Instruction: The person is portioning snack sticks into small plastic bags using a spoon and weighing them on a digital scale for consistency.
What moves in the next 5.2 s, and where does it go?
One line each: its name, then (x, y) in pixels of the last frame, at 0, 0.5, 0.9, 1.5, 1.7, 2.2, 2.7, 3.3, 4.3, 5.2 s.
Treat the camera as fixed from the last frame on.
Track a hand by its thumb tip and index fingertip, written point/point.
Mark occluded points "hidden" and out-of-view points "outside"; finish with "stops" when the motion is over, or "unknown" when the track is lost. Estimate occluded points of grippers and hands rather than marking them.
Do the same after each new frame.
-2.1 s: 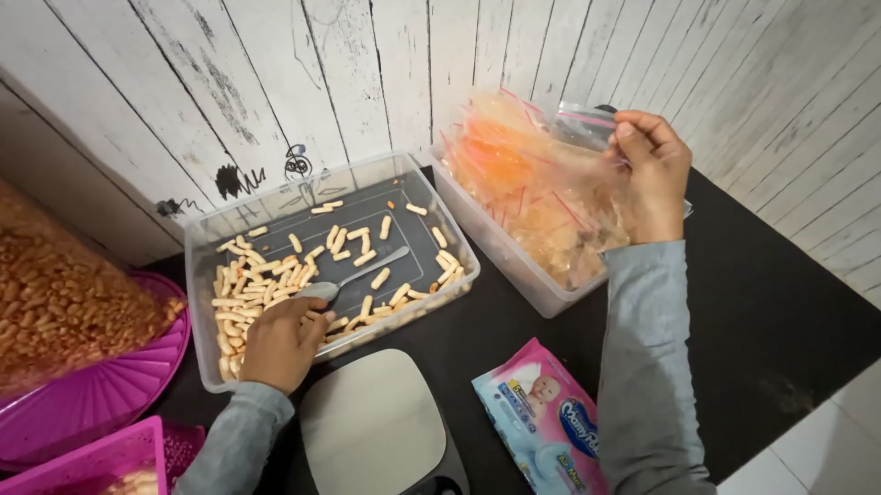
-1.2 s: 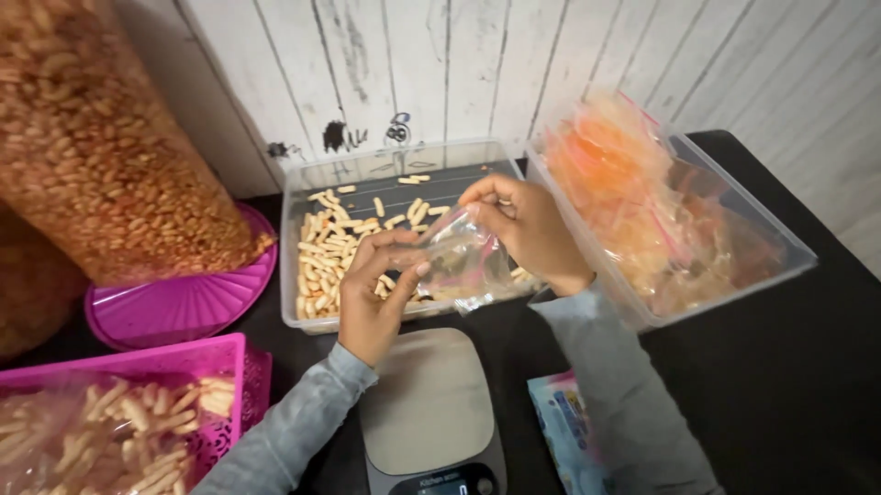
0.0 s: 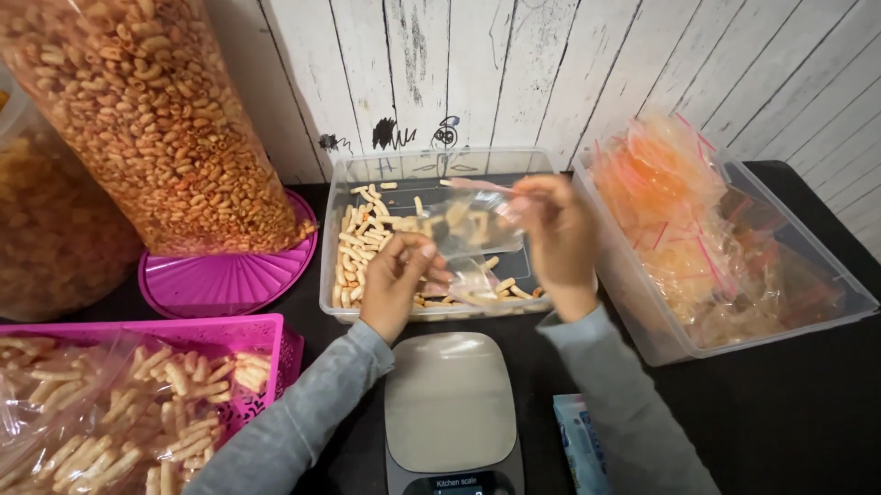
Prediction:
small clear zip bag: (461, 272) (450, 263) (469, 261) (450, 256) (447, 259) (434, 257) (414, 250) (424, 251) (423, 255) (376, 234)
small clear zip bag: (471, 220) (464, 232) (487, 212) (668, 150) (654, 146) hidden hidden hidden hidden hidden
left hand: (429, 247)/(432, 245) (435, 243)/(423, 218) (480, 292)/(465, 276) (448, 265)/(445, 265) (445, 265)/(442, 265) (433, 254)/(424, 257) (424, 248)/(413, 248) (439, 254)/(423, 256) (419, 264)/(433, 237) (405, 230)/(387, 218)
right hand: (527, 188)/(529, 184) (478, 230)/(486, 185) (509, 208)/(527, 178) (675, 153)/(742, 118) (681, 145)/(712, 113) (439, 272)/(442, 251) (428, 258)/(426, 239) (440, 251)/(437, 245) (442, 252)/(441, 254) (491, 249)/(484, 229)

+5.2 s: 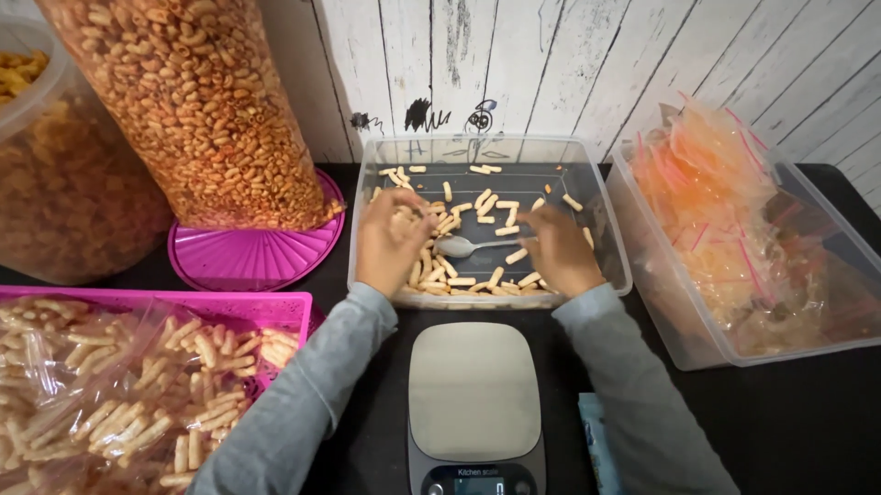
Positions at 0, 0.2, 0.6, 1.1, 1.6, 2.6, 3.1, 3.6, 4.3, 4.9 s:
metal spoon: (476, 246) (480, 247) (488, 229) (439, 194) (482, 246) (465, 219) (532, 185) (506, 235) (465, 227) (544, 203)
small clear zip bag: (410, 220) (403, 220) (388, 217) (385, 217) (405, 228) (431, 234) (420, 225) (418, 230) (436, 242) (424, 244)
left hand: (439, 217)/(422, 204) (435, 217)/(414, 201) (412, 212)/(392, 200) (404, 211)/(386, 198) (422, 234)/(410, 218) (452, 250)/(435, 217) (436, 214)/(427, 192) (431, 236)/(426, 207) (459, 260)/(451, 227) (428, 217)/(440, 195)
right hand: (523, 241)/(517, 220) (537, 255)/(536, 249) (540, 208)/(535, 200) (470, 174)/(458, 169) (501, 209)/(488, 216) (496, 205)/(480, 180) (594, 154)/(580, 143) (540, 197)/(529, 192) (484, 205)/(479, 182) (593, 164)/(586, 155)

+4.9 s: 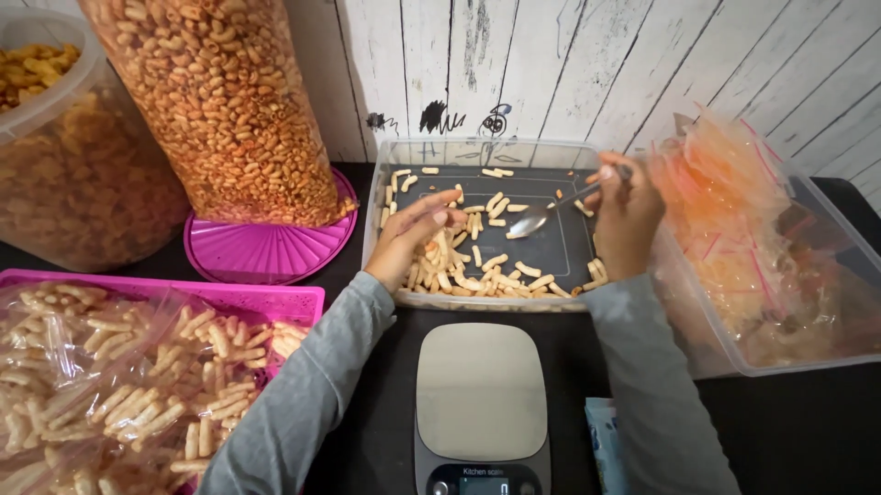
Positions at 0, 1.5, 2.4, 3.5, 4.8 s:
metal spoon: (557, 205) (556, 193) (507, 254) stops
small clear zip bag: (439, 241) (447, 243) (486, 323) (483, 385) outside
left hand: (444, 214)/(457, 193) (453, 228)/(470, 207) (481, 299)/(482, 272) (460, 360)/(471, 327) outside
right hand: (610, 168)/(603, 159) (613, 161)/(622, 138) (508, 295)/(502, 283) (494, 355)/(490, 332) (497, 255)/(496, 249)

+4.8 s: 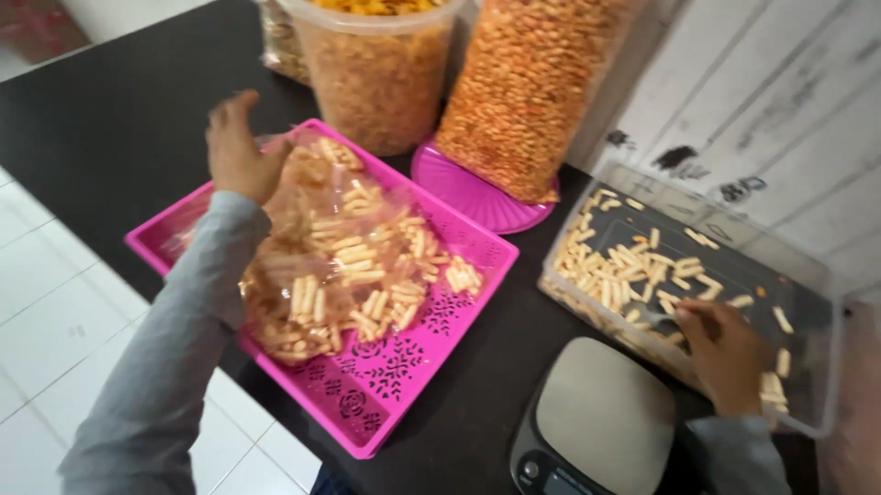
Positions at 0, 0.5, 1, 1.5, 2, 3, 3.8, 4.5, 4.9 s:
left hand: (289, 137)/(254, 96) (658, 292)/(694, 243) (613, 285)/(622, 255) (602, 284)/(605, 263) (601, 285)/(608, 269) outside outside outside (684, 282)/(682, 274)
right hand: (684, 314)/(683, 308) (738, 309)/(748, 290) outside outside outside outside outside outside outside

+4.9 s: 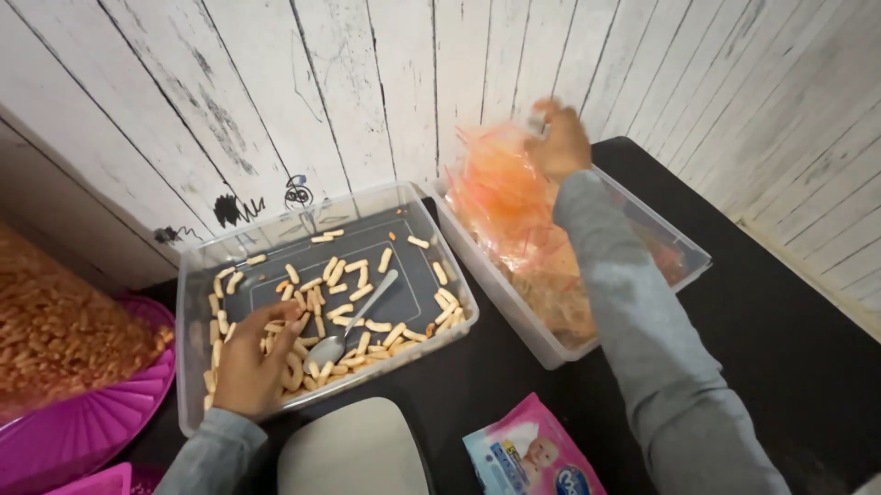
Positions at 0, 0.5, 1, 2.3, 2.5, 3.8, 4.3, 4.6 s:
few clear zip bags: hidden hidden (554, 259) (596, 216) (597, 210) (500, 147) (486, 156) hidden
small clear zip bag: hidden hidden hidden (552, 254) (544, 252) (365, 282) (404, 291) (500, 112)
left hand: (294, 321)/(297, 309) (316, 337)/(315, 318) (319, 339)/(317, 324) (521, 252)/(522, 252) (504, 253)/(508, 253) (328, 304)/(341, 304) (369, 310)/(383, 303) (320, 301)/(324, 294)
right hand: (533, 139)/(535, 110) (577, 217)/(573, 218) (559, 288)/(553, 243) (650, 223)/(667, 191) (655, 218)/(667, 186) (534, 157)/(513, 150) (424, 297)/(410, 237) (550, 121)/(567, 94)

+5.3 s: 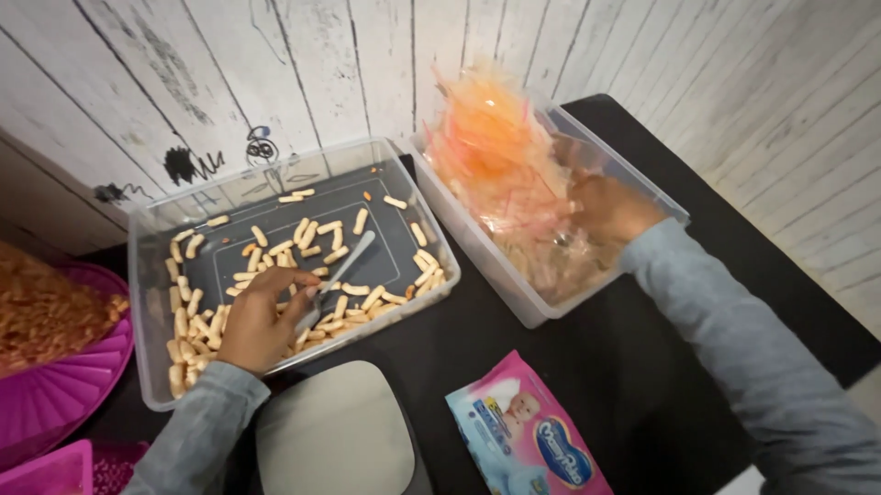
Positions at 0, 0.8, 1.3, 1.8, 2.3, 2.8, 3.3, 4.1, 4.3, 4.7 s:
bunch of orange-tinted zip bags: (526, 206) (526, 206) (537, 196) (563, 213) (542, 207) (535, 212) (533, 239) (536, 233) stops
small clear zip bag: hidden hidden hidden hidden hidden hidden hidden (512, 206) (396, 286) (304, 271)
left hand: (312, 290)/(316, 282) (321, 303)/(326, 291) (320, 306)/(328, 296) (323, 304)/(330, 296) (327, 308)/(331, 299) (327, 307)/(333, 299) (325, 308)/(331, 301) (332, 300)/(337, 291) (304, 274)/(331, 252) (295, 274)/(294, 252)
right hand: (566, 220)/(565, 203) (556, 201)/(565, 193) (573, 198)/(582, 184) (599, 140)/(620, 125) (567, 172)/(563, 145) (556, 222)/(554, 215) (507, 230)/(510, 219) (544, 189)/(539, 178) (428, 244)/(409, 243) (316, 258)/(300, 209)

